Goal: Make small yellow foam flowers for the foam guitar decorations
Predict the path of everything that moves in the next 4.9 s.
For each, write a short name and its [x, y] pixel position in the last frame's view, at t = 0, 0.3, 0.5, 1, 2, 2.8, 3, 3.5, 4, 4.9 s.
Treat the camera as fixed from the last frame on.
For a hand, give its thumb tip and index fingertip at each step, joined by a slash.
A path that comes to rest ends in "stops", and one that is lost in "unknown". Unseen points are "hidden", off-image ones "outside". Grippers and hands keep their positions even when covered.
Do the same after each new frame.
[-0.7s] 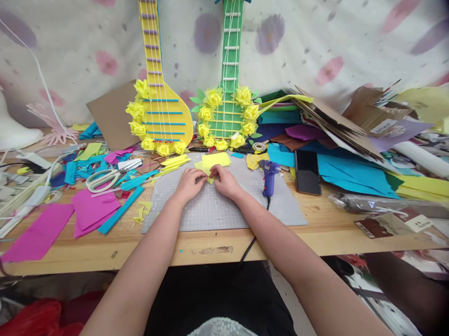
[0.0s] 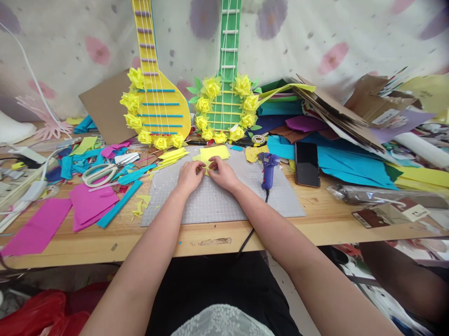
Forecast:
left hand: [204, 170]/[205, 167] [203, 169]/[204, 164] [203, 169]/[204, 164] [203, 169]/[203, 163] [204, 171]/[204, 170] [206, 173]/[204, 170] [204, 172]/[203, 164] [200, 170]/[205, 163] [207, 173]/[208, 165] [192, 171]/[194, 163]
right hand: [209, 171]/[208, 162] [208, 172]/[207, 163] [208, 172]/[207, 163] [209, 172]/[208, 169] [213, 170]/[206, 171] [212, 170]/[207, 170] [211, 172]/[208, 170] [212, 173]/[209, 168] [210, 176]/[209, 166] [215, 176]/[206, 165]

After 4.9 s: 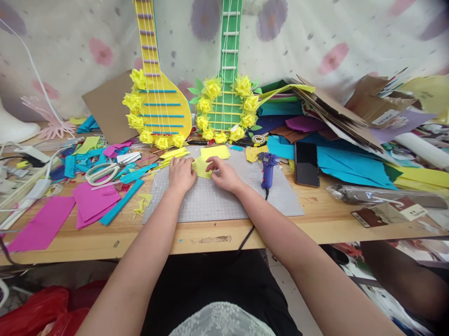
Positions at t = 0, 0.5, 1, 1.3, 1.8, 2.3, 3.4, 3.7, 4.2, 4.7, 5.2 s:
left hand: [192, 171]/[195, 163] [192, 176]/[198, 159] [189, 171]/[194, 156] [185, 173]/[192, 157] [194, 171]/[196, 161] [198, 175]/[203, 164] [198, 177]/[203, 166] [198, 178]/[203, 165] [198, 177]/[203, 165] [202, 172]/[202, 166] [203, 173]/[204, 172]

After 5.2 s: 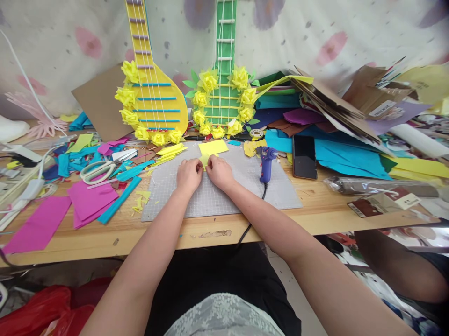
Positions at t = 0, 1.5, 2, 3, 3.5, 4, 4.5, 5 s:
left hand: [201, 168]/[202, 167] [196, 163]/[200, 156] [208, 173]/[206, 156] [205, 169]/[207, 162] [204, 164]/[204, 158] [203, 165]/[203, 158] [204, 165]/[205, 161] [201, 166]/[205, 164]
right hand: [209, 166]/[208, 164] [224, 159]/[225, 153] [216, 167]/[210, 158] [214, 168]/[209, 159] [217, 165]/[213, 157] [212, 165]/[212, 157] stops

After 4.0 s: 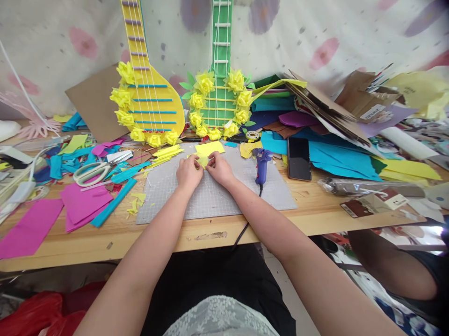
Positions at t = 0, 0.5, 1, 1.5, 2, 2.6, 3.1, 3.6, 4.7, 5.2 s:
left hand: [199, 167]/[200, 160] [200, 167]/[201, 163] [197, 168]/[201, 166] [182, 168]/[191, 157] [193, 165]/[195, 164] [194, 167]/[194, 163] [195, 165]/[194, 161] [196, 165]/[198, 162] [191, 168]/[193, 161] [197, 161]/[197, 153]
right hand: [208, 167]/[208, 159] [208, 167]/[207, 160] [210, 167]/[206, 160] [210, 166]/[206, 161] [207, 166]/[201, 162] [211, 166]/[209, 161] [212, 164]/[210, 159] [210, 163]/[209, 162] [214, 164]/[213, 160] [220, 162]/[220, 154]

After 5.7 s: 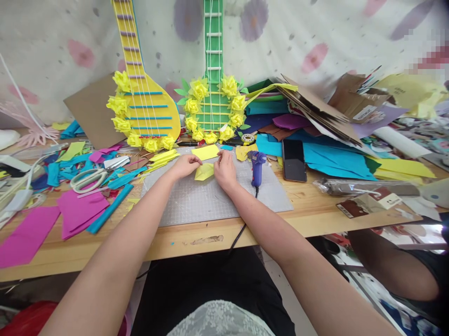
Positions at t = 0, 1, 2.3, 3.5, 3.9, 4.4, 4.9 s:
small yellow foam piece: [204, 172] [204, 161] [200, 167] stops
left hand: [198, 166]/[202, 167] [194, 162]/[197, 162] [194, 170]/[193, 171] [195, 169]/[196, 168] stops
right hand: [220, 163]/[218, 155] [210, 165]/[211, 153] [210, 169]/[209, 163] [210, 167]/[209, 164] [211, 166]/[208, 162] [207, 167]/[208, 162] [214, 167]/[209, 161]

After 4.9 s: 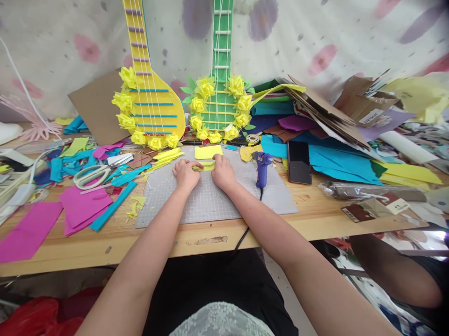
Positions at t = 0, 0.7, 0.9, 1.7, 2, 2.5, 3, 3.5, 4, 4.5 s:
left hand: [195, 170]/[201, 168] [202, 165]/[200, 164] [201, 164]/[202, 164] [200, 172]/[201, 168] [203, 172]/[202, 168] [201, 167]/[200, 167] [206, 165]/[206, 165] [207, 166]/[207, 167] [210, 166]/[209, 169] [212, 168]/[210, 170]
right hand: [218, 167]/[213, 160] [214, 165]/[212, 160] [213, 167]/[210, 163] [211, 169]/[210, 166] [210, 168]/[207, 160] [214, 159]/[217, 151] [207, 159]/[214, 153] [210, 157]/[219, 153] [205, 160]/[215, 153] [216, 151]/[223, 149]

